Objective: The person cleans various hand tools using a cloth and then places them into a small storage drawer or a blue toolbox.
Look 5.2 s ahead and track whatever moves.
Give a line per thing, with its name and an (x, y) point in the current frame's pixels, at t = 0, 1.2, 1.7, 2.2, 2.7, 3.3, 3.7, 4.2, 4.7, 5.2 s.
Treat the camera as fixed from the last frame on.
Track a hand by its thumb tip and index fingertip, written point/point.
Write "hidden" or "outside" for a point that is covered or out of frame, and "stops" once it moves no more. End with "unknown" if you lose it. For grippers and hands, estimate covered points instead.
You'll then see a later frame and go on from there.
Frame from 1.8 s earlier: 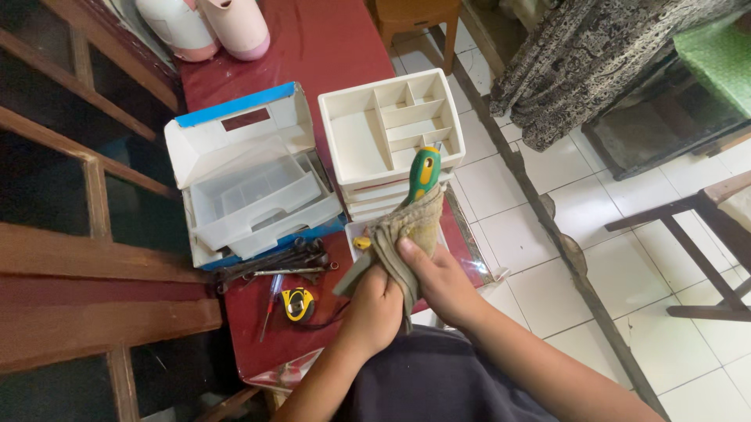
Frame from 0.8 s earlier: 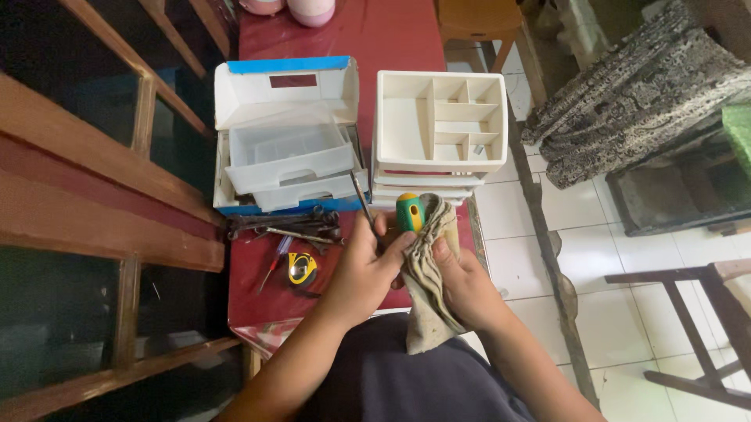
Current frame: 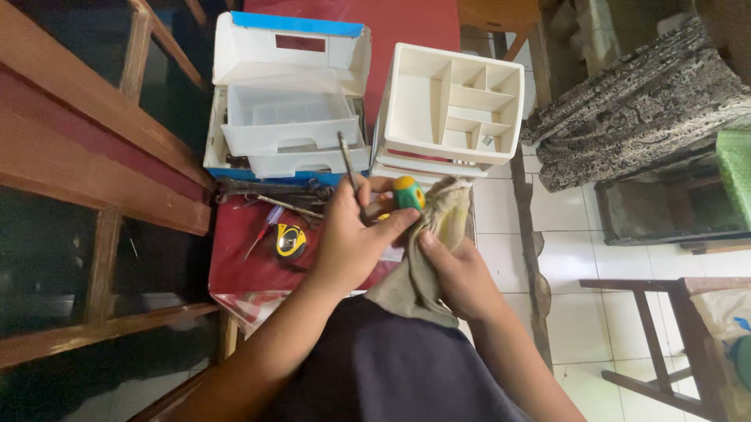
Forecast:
beige cleaning cloth: (425, 258) (417, 258) (449, 250) (452, 248) (448, 245) (481, 259) (503, 289) (544, 284) (546, 274) (446, 277)
green and yellow screwdriver: (406, 197) (401, 210) (466, 193) (479, 192) (472, 195) (391, 220) (394, 230) (406, 244) (395, 243) (395, 243)
left hand: (411, 210)/(370, 200) (342, 233)/(347, 255) (409, 257)/(401, 262) (417, 250)/(407, 261) (422, 241)/(418, 257) (398, 250)/(404, 257) (422, 250)/(422, 251) (414, 251)/(411, 243) (530, 302)/(515, 259) (397, 248)/(386, 206)
right hand: (430, 230)/(412, 220) (430, 223)/(410, 227) (482, 209)/(451, 197) (476, 225)/(453, 199) (459, 235)/(443, 206) (491, 234)/(481, 232) (538, 265)/(517, 252) (601, 271)/(573, 249) (615, 236)/(564, 229) (463, 281)/(469, 247)

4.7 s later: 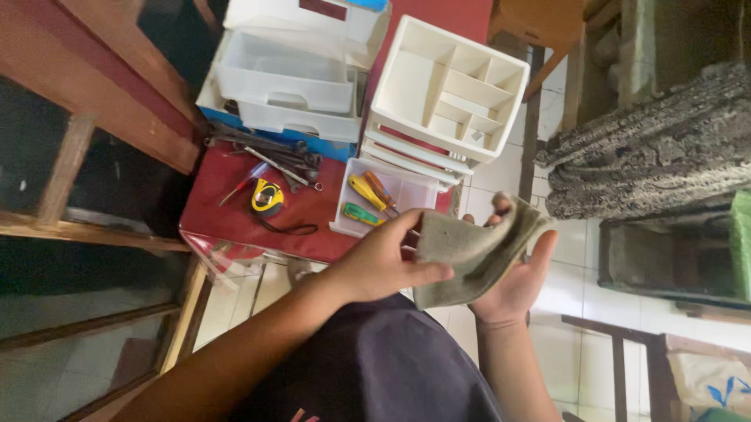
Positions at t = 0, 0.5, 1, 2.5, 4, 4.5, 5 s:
beige cleaning cloth: (475, 252) (382, 238) (366, 246) (365, 202) (222, 149) (232, 146) (239, 135)
purple-handled screwdriver: (248, 179) (248, 179) (235, 157) (361, 163) hidden hidden (307, 113)
left hand: (447, 272)/(449, 230) (332, 191)/(332, 147) (229, 172)/(222, 157) (315, 163)/(311, 188) (264, 161)/(280, 146) (264, 156)/(280, 142) (235, 148)/(250, 138)
right hand: (556, 231)/(505, 212) (404, 249)/(421, 219) (351, 239)/(373, 217) (397, 147)/(373, 128) (285, 128)/(261, 129) (283, 132)/(277, 118) (264, 117)/(277, 98)

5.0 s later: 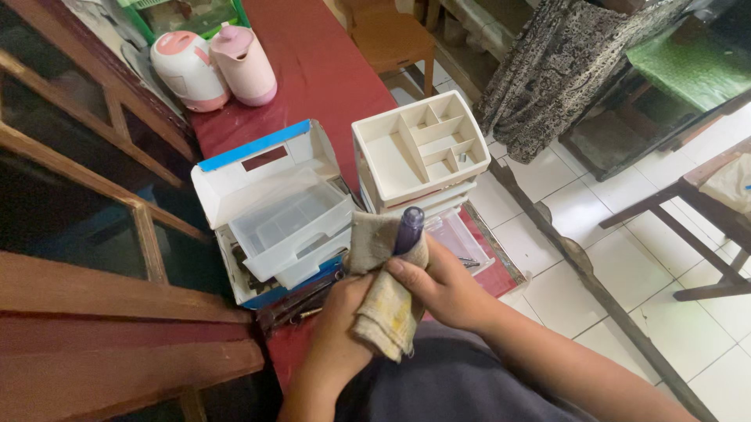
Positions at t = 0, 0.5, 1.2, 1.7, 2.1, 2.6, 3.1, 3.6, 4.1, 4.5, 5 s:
beige cleaning cloth: (385, 287) (411, 314) (441, 314) (449, 313) (458, 284) (390, 303) (398, 286) (477, 259) (456, 249) (527, 237) (535, 245)
purple-handled screwdriver: (408, 231) (361, 244) (340, 269) (315, 268) (275, 274) (321, 270) (340, 260) (421, 250) (430, 257) stops
left hand: (402, 299)/(402, 282) (348, 248)/(372, 241) (286, 268)/(309, 252) (261, 256)/(268, 259) (211, 263)/(221, 269) (288, 255)/(292, 265) (347, 248)/(341, 263) (336, 278)/(332, 271) (311, 311)/(301, 309) (302, 328)/(287, 322) (323, 325)/(310, 317)
right hand: (397, 259)/(383, 238) (385, 262)/(372, 287) (393, 253)/(357, 274) (392, 288)/(376, 291) (413, 247)/(399, 238) (355, 318)/(347, 311) (374, 326)/(365, 290) (463, 274)/(468, 265) (449, 265)/(459, 257) (509, 240)/(511, 228) (527, 245)/(530, 231)

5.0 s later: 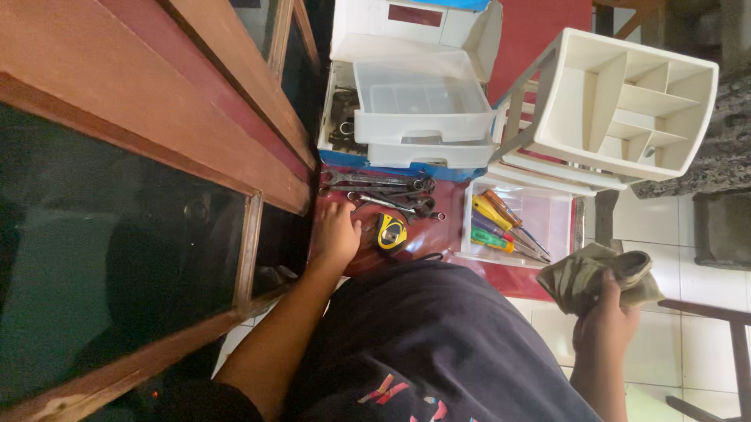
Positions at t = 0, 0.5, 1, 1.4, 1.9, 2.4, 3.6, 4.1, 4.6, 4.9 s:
beige cleaning cloth: (596, 277) (554, 276) (437, 224) (378, 217) (378, 217) (378, 217) (398, 210) (379, 223) (364, 226) (377, 234)
yellow tape measure: (391, 232) (382, 228) (357, 214) (458, 233) (571, 232) (532, 204) (532, 211) stops
left hand: (358, 223)/(351, 209) (384, 258)/(387, 216) (353, 211)/(353, 197) (421, 213)/(448, 221) (507, 225)/(494, 227) (506, 213)/(501, 214) (401, 219)/(375, 201) (375, 236)/(359, 229) (418, 249)/(402, 220) (467, 232)/(452, 204)
right hand: (610, 275)/(617, 264) (562, 267)/(561, 265) (454, 241)/(456, 234) (494, 244)/(477, 228) (548, 250)/(558, 216) (519, 226)/(543, 198) (551, 249)/(550, 228) (520, 253)/(518, 236) (542, 246)/(547, 244) (545, 256)/(538, 265)

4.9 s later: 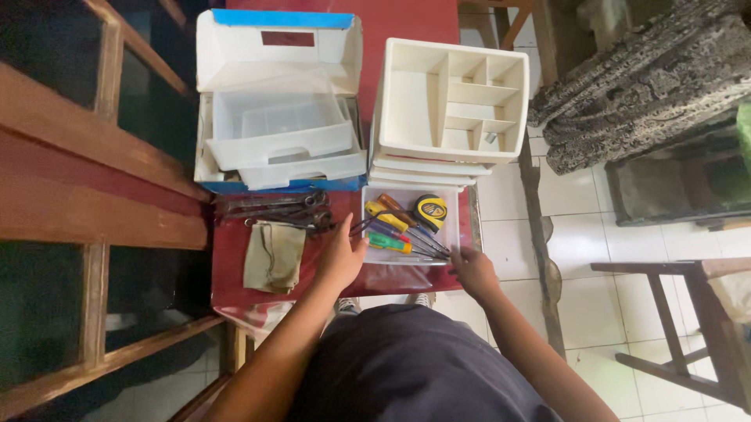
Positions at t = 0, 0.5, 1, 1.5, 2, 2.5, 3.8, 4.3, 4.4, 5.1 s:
clear plastic drawer: (410, 225) (413, 223) (408, 224) (412, 229) (417, 233) (428, 204) (442, 160) (440, 160) (439, 159) hidden
left hand: (366, 239)/(349, 214) (398, 286)/(400, 245) (435, 261)/(430, 232) (376, 246)/(364, 224) (370, 264)/(365, 235) (377, 230)/(373, 205) (402, 167)/(368, 116) (394, 149)/(375, 130) (395, 148)/(374, 129) (282, 265)/(242, 246)
right hand: (452, 248)/(451, 257) (454, 253)/(454, 250) (450, 255)/(452, 252) (450, 257)/(450, 254) (469, 259)/(462, 271) (486, 231)/(477, 242) (490, 174)/(504, 152) (492, 161)/(499, 142) (491, 160)/(499, 141) (452, 243)/(450, 231)

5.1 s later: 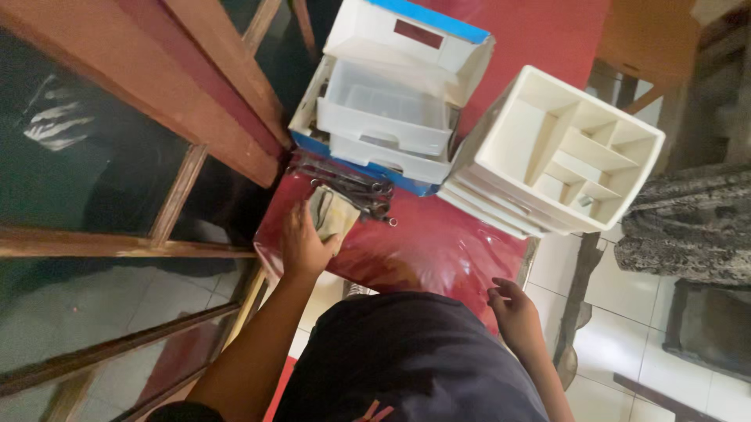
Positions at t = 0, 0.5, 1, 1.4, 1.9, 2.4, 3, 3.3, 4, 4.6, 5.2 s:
beige cleaning cloth: (332, 217) (399, 269) (439, 269) (390, 230) (310, 216) (313, 206) (297, 220) (296, 212) (296, 212) (300, 217) (414, 210)
clear plastic drawer: (385, 108) (385, 108) (385, 108) (379, 97) (372, 164) (461, 281) (456, 263) (463, 257) stops
silver open-end wrench: hidden hidden hidden hidden hidden hidden hidden hidden (318, 155) (370, 229) (392, 194)
left hand: (331, 235)/(308, 202) (390, 287)/(396, 263) (314, 143)/(304, 127) (326, 85)/(333, 95) (292, 155)/(304, 127) (344, 233)/(351, 212) (301, 241)/(299, 206) (304, 235)/(304, 201) (304, 232)/(302, 197) (293, 222)/(288, 190) (389, 218)/(406, 203)
right hand: (492, 293)/(493, 281) (405, 267)/(417, 242) (471, 267)/(478, 248) (420, 228)/(416, 216) (446, 233)/(435, 212) (499, 292)/(503, 290) (410, 232)/(414, 215) (335, 188)/(336, 163) (338, 174)/(336, 161) (391, 257)/(386, 262) (420, 230)/(401, 249)

